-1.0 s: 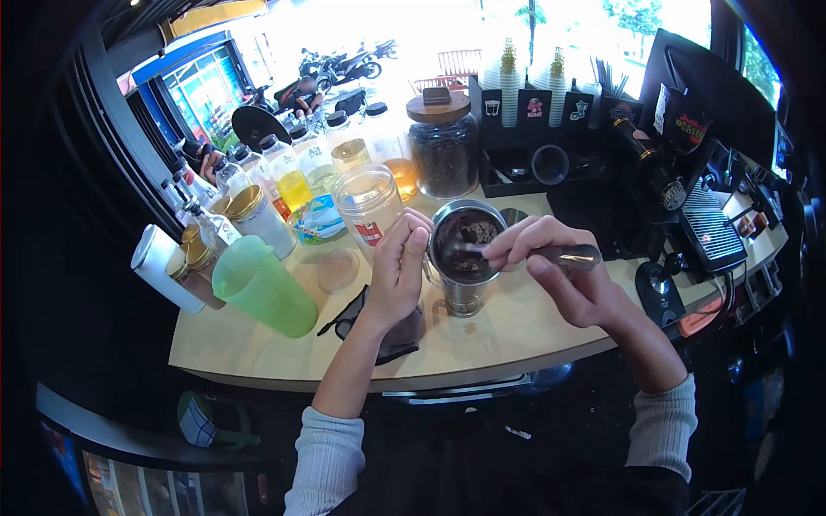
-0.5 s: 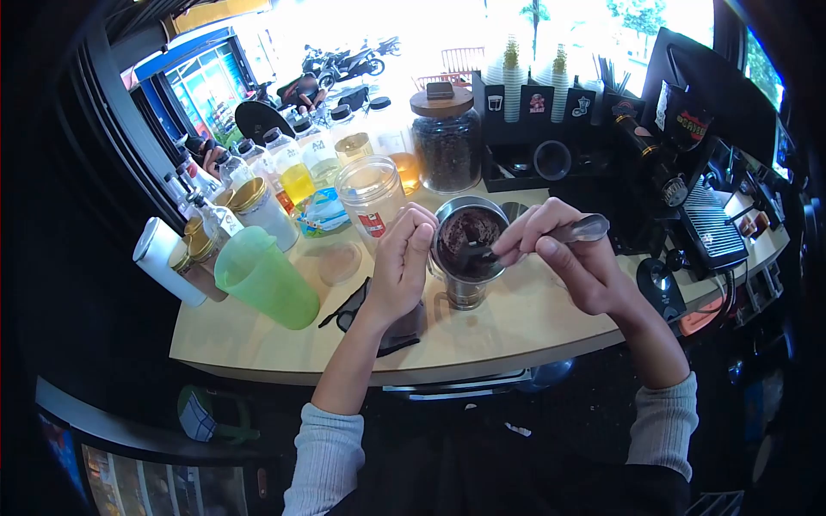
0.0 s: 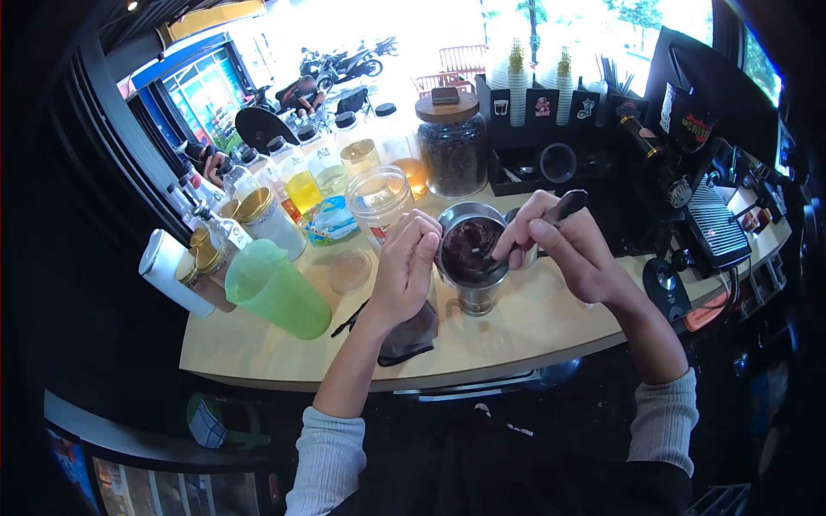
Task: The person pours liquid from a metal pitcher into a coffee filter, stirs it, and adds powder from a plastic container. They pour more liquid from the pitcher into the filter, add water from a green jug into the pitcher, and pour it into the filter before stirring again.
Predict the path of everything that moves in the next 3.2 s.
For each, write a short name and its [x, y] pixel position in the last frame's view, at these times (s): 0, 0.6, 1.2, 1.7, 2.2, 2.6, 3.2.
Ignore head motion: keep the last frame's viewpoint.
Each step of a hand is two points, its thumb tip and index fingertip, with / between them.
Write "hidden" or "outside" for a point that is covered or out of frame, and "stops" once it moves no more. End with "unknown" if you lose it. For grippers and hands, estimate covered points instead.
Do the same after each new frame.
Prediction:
metal spoon: [532, 230] [511, 207] [532, 206] [512, 205] [507, 208] [484, 215] [427, 219]
steel coffee drip filter: [472, 248] [449, 233] [473, 240] [479, 248] stops
left hand: [434, 233]/[434, 248] [424, 228]/[425, 241] [437, 222]/[445, 242] [435, 226]/[445, 245] [437, 220]/[437, 225] [475, 228]/[469, 220] [444, 218]/[448, 219]
right hand: [537, 216]/[513, 246] [515, 193]/[496, 218] [532, 197]/[519, 213] [512, 195]/[499, 209] [500, 201]/[499, 208] [496, 215]/[496, 195] [544, 234]/[546, 246]

